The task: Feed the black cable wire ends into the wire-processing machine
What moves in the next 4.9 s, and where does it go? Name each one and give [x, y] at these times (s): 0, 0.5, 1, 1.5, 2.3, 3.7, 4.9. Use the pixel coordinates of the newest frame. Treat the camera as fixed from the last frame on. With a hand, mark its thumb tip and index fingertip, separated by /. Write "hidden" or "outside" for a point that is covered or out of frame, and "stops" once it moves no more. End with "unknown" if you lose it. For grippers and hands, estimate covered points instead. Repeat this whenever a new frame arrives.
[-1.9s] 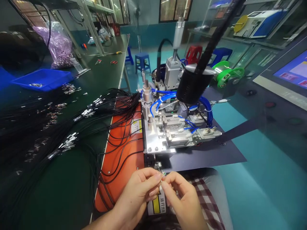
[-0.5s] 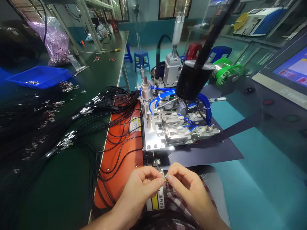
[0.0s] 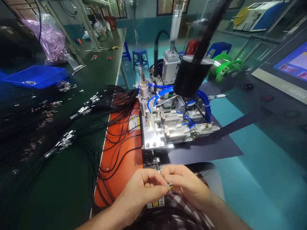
black cable with colored wire ends: [168, 186] [163, 177] [161, 173] [160, 173] [161, 175] [157, 158] [158, 159]
left hand: [171, 188]/[165, 189] [165, 179]/[162, 183] [164, 176]/[162, 183] [162, 174]/[161, 179] [162, 174]/[161, 180] [148, 165]/[157, 159] [150, 166]/[157, 159]
right hand: [165, 177]/[170, 185] [166, 168]/[170, 177] [165, 172]/[165, 180] [164, 167]/[164, 176] [162, 171]/[160, 172] [160, 155]/[162, 161] [160, 156]/[163, 162]

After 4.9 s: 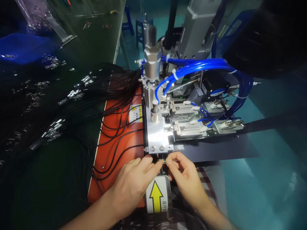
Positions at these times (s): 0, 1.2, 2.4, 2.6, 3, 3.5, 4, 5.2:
left hand: [153, 171]/[162, 162] [150, 170]/[160, 162] [150, 170]/[158, 165] [150, 169]/[158, 165] [150, 172]/[159, 164] [148, 170]/[159, 164] [147, 169]/[159, 162] [137, 186]/[143, 166]
right hand: [166, 158]/[168, 166] [166, 158]/[169, 168] [160, 157]/[162, 162] [161, 157]/[164, 162] [166, 156]/[166, 162] [165, 158]/[166, 165] [165, 157]/[166, 164] [165, 161]/[163, 168]

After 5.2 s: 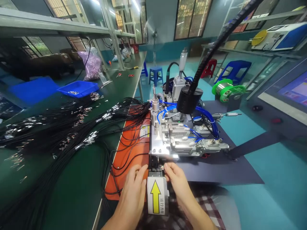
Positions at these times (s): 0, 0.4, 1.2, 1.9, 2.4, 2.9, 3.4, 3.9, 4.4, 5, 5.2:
black cable with colored wire ends: [161, 167] [160, 168] [140, 154] stops
black cable with colored wire ends: hidden hidden hidden [172, 178] [163, 183] [169, 176] [163, 179] [156, 182] [169, 176] stops
left hand: [144, 179]/[149, 167] [140, 182]/[143, 168] [136, 181]/[144, 176] [146, 183]/[153, 185] [161, 189]/[163, 185] [172, 179]/[172, 182] [91, 142]/[91, 139] [141, 163]/[143, 152] [172, 175]/[169, 177] [171, 177]/[168, 179] [171, 177]/[168, 184]
right hand: [164, 163]/[164, 171] [164, 163]/[164, 171] [184, 180]/[185, 189] [178, 179]/[176, 169] [164, 179]/[163, 180] [173, 174]/[172, 177] unknown

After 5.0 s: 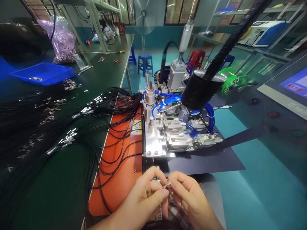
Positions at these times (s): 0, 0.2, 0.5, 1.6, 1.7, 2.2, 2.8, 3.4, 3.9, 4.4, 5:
black cable with colored wire ends: [166, 186] [167, 185] [164, 183] [162, 180] [161, 181] [164, 183] [161, 188] [174, 207] [170, 198] [164, 186] [162, 182]
left hand: [171, 187]/[167, 187] [170, 185]/[167, 193] [167, 181]/[164, 190] [165, 178]/[160, 188] [164, 178]/[160, 188] [168, 183]/[163, 180] [163, 176]/[160, 187] [177, 208]/[176, 213] [172, 199]/[167, 203] [170, 188]/[163, 191] [164, 181]/[161, 185]
right hand: [169, 178]/[172, 192] [172, 180]/[176, 194] [172, 187]/[170, 195] [170, 193]/[164, 182] [169, 195]/[162, 186] [165, 183]/[168, 194] [163, 194]/[161, 205] [179, 194]/[173, 192] [175, 183]/[174, 191] [167, 188]/[168, 197] [161, 185]/[162, 194]

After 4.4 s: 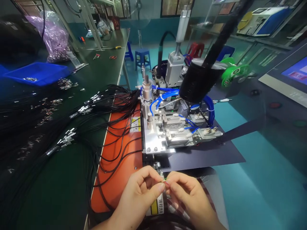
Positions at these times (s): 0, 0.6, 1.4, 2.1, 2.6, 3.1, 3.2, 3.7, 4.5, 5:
black cable with colored wire ends: [164, 181] [162, 177] [168, 189] [163, 180] [161, 177] [164, 182] [164, 182] [164, 183] [164, 185] [166, 187]
left hand: [170, 184]/[163, 186] [164, 177]/[161, 180] [172, 187]/[165, 191] [167, 179]/[160, 186] [161, 175]/[159, 182] [165, 180]/[160, 185] [165, 181]/[161, 186] [165, 183]/[160, 188] [169, 185]/[162, 190] [170, 187]/[163, 191]
right hand: [167, 183]/[168, 192] [161, 181]/[162, 189] [169, 179]/[171, 188] [171, 184]/[168, 182] [171, 192]/[163, 183] [169, 180]/[168, 184] [168, 181]/[168, 186] [168, 181]/[170, 187] [165, 183]/[168, 189] [168, 185]/[170, 190]

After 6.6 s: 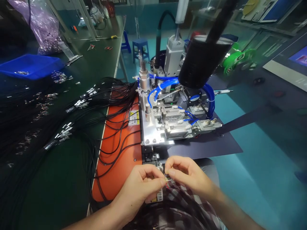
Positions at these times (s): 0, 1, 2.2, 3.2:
black cable with colored wire ends: [166, 180] [164, 172] stops
left hand: [166, 181]/[164, 184] [164, 170]/[161, 176] [162, 170]/[159, 177] [166, 172]/[160, 180]

